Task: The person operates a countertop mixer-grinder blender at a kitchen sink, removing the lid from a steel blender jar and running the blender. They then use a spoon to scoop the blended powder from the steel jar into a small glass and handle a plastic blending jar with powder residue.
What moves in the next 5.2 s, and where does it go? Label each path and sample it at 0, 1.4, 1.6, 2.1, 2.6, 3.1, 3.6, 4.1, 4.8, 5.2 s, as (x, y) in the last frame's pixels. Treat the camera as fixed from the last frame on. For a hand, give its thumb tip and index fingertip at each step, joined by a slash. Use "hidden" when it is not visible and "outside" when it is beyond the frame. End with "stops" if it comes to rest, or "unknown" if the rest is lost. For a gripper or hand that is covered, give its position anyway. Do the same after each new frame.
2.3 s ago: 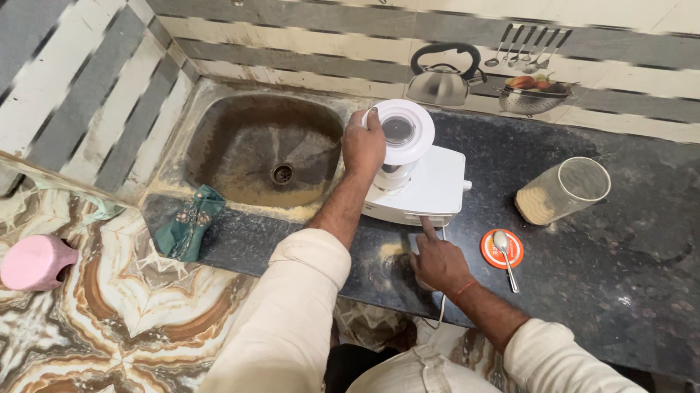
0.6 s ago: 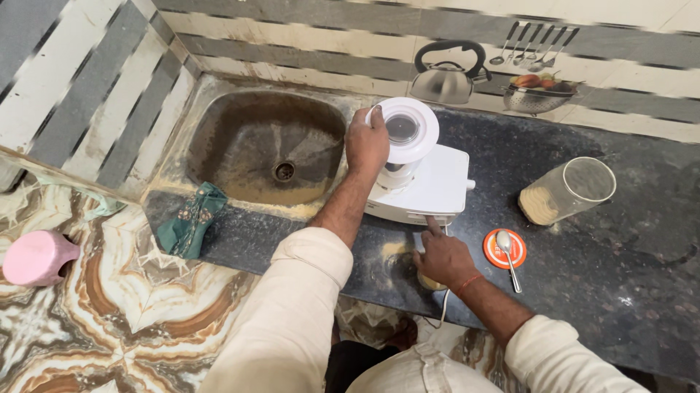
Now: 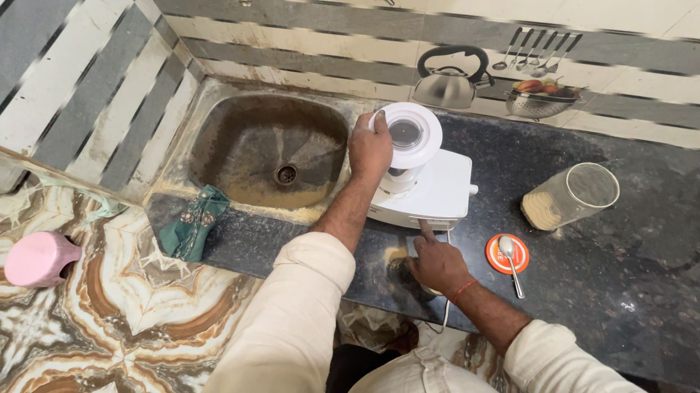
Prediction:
white round blender lid: (406, 134) (405, 133) (405, 133) (398, 131) (364, 163) (292, 244) (287, 245) (286, 247) (235, 300) (240, 259)
steel blender jar: (399, 177) (387, 166) (385, 164) (376, 163) (315, 205) (259, 244) (265, 246) (262, 249) (251, 247) (282, 247)
left hand: (381, 114)/(376, 115) (385, 115)/(390, 130) (384, 115)/(387, 125) (373, 117)/(385, 132) (329, 161)/(340, 149) (275, 245)/(283, 241) (279, 249)/(286, 246) (277, 248)/(284, 241) (226, 297)/(246, 302) (232, 268)/(240, 267)
right hand: (410, 261)/(423, 251) (430, 117)/(428, 113) (430, 116)/(428, 113) (418, 106)/(415, 103) (377, 135)/(378, 124) (290, 220)/(297, 213) (272, 217)/(286, 214) (269, 218)/(286, 213) (211, 339)/(222, 317) (302, 251)/(325, 244)

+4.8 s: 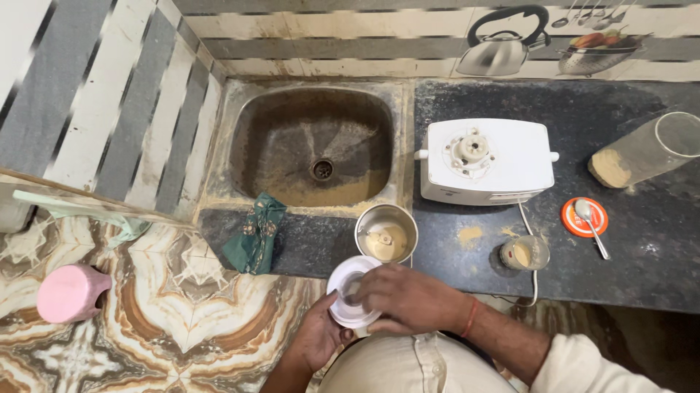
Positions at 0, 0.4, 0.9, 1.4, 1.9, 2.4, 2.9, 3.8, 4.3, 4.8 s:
white round blender lid: (357, 291) (316, 253) (320, 241) stops
steel blender jar: (386, 235) (388, 232) (390, 229) (390, 228) (410, 250) (405, 248) (433, 249) (443, 248) (439, 255) (478, 251)
small drinking glass: (523, 253) (523, 253) (523, 253) (521, 253) (476, 246) (481, 240) stops
metal spoon: (591, 225) (591, 225) (591, 225) (591, 225) (591, 225) (591, 225) (597, 220) (597, 220) (536, 266) (527, 255)
left hand: (331, 291)/(350, 293) (311, 263)/(316, 260) (345, 257)/(329, 248) (384, 247)/(383, 235) (406, 259)/(393, 225) (388, 263)/(378, 226) (415, 269)/(407, 233) (426, 270)/(404, 247) (423, 276)/(401, 255) (460, 276)/(442, 239)
right hand: (372, 332)/(375, 310) (409, 234)/(421, 224) (408, 242)/(402, 236) (503, 248)/(544, 224) (473, 256)/(492, 222) (523, 239)/(544, 225) (599, 239)/(624, 231) (596, 242)/(594, 249) (554, 281)/(554, 288) (543, 260)/(530, 250)

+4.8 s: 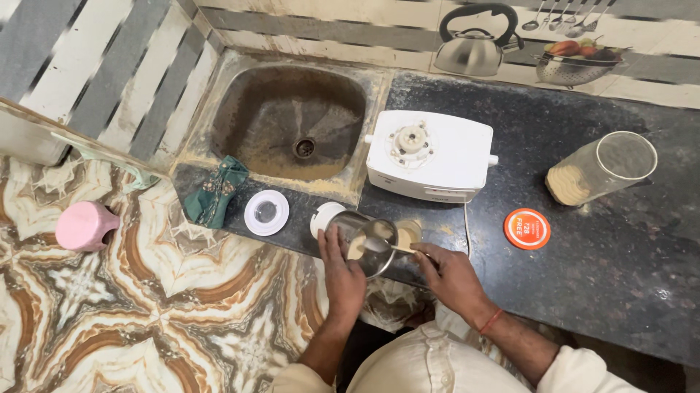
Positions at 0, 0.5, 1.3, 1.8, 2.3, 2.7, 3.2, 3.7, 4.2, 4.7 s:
steel blender jar: (359, 238) (369, 240) (367, 247) (354, 245) (371, 231) (374, 236) (371, 242) (350, 242) (359, 236) (381, 232)
metal spoon: (398, 248) (402, 257) (409, 247) (416, 243) (406, 244) (399, 254) (402, 244) (420, 239) (404, 242) (406, 255)
left hand: (347, 261)/(332, 222) (369, 266)/(362, 225) (351, 262)/(338, 226) (344, 264)/(320, 236) (371, 260)/(357, 217) (370, 257)/(355, 216) (355, 259)/(337, 223) (342, 264)/(320, 233) (354, 258)/(334, 221) (379, 262)/(373, 218)
right hand: (419, 257)/(413, 246) (406, 259)/(398, 253) (438, 252)/(427, 249) (451, 270)/(431, 248) (419, 253)/(413, 240) (414, 257)/(404, 251) (430, 253)/(419, 246) (445, 262)/(435, 242) (439, 267)/(425, 241) (416, 259)/(408, 248)

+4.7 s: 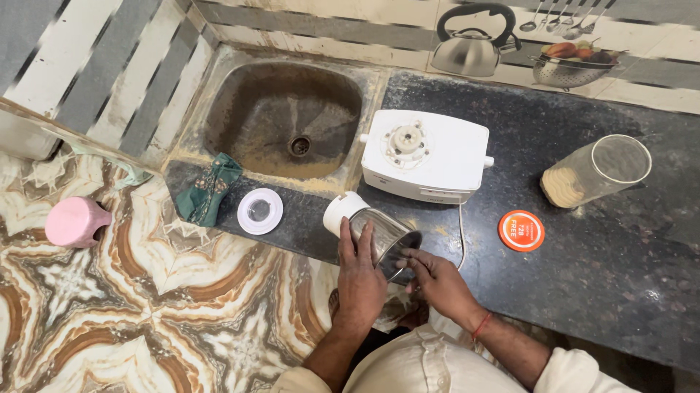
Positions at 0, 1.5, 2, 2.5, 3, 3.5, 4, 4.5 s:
steel blender jar: (376, 235) (348, 241) (370, 229) (370, 235) (356, 239) (340, 241) (341, 244) (334, 241)
metal spoon: (400, 259) (415, 237) (402, 245) (389, 254) (408, 245) (410, 242) (421, 235) (401, 243)
left hand: (374, 265)/(368, 221) (334, 259)/(314, 228) (369, 256)/(359, 213) (361, 257)/(349, 215) (339, 254)/(323, 221) (332, 263)/(309, 232) (328, 263)/(308, 235) (317, 260)/(301, 226)
right hand: (411, 262)/(403, 251) (446, 266)/(431, 242) (418, 259)/(410, 237) (412, 261)/(402, 252) (438, 259)/(426, 248) (443, 270)/(426, 247) (449, 253)/(439, 246) (405, 264)/(400, 265)

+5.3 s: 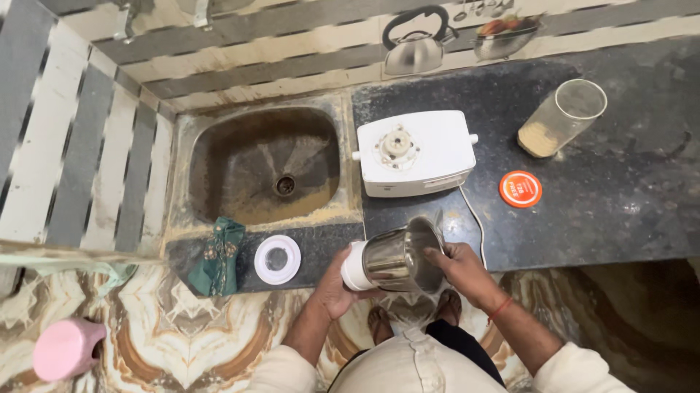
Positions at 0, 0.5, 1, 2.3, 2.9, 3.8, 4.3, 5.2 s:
steel blender jar: (396, 259) (405, 233) (430, 235) (395, 228) (348, 244) (341, 235) (365, 227) (361, 220)
small drinking glass: (423, 233) (423, 233) (423, 233) (423, 233) (423, 233) (415, 238) (449, 227) (436, 233)
metal spoon: (440, 231) (496, 239) (464, 248) (489, 227) (366, 212) hidden hidden hidden
left hand: (347, 250)/(361, 245) (365, 226)/(353, 216) (411, 242)/(379, 206) (353, 228)/(363, 218) (325, 253)/(344, 252) (334, 255)/(320, 244) (357, 245)/(351, 235) (390, 279)/(384, 275)
right hand: (427, 252)/(424, 266) (494, 266)/(478, 261) (458, 271)/(452, 265) (476, 248)/(469, 254) (375, 237)/(369, 226) (402, 250)/(417, 218) (441, 234)/(461, 203) (588, 109)/(600, 114)

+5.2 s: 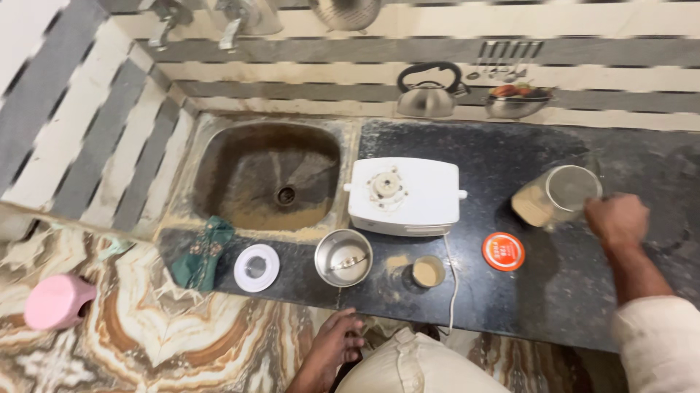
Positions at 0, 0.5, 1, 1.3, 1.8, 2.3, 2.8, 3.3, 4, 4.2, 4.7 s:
metal spoon: hidden (429, 217) (352, 279) (345, 279) (352, 279) (343, 275) (347, 260) (341, 254) (344, 284) (333, 282) (351, 262)
tall clear plastic jar with powder: (556, 196) (375, 256) (313, 278) (327, 278) (332, 281) (326, 276) (294, 279) (289, 279) (332, 284) (325, 281) (294, 276)
left hand: (353, 320)/(351, 312) (299, 270)/(328, 258) (253, 290)/(272, 271) (272, 288)/(282, 267) (279, 288)/(289, 268) (272, 283)/(290, 271) (242, 292)/(273, 279) (239, 295)/(268, 282) (280, 283)/(292, 270) (273, 284)/(291, 273) (241, 291)/(273, 277)
right hand: (591, 199)/(604, 205) (432, 252)/(432, 259) (372, 291)/(366, 289) (359, 290)/(356, 281) (363, 286)/(364, 279) (353, 279)/(352, 279) (374, 264)/(368, 260) (366, 270)/(357, 252) (355, 289)/(358, 299) (357, 286)/(350, 285) (380, 271)/(371, 265)

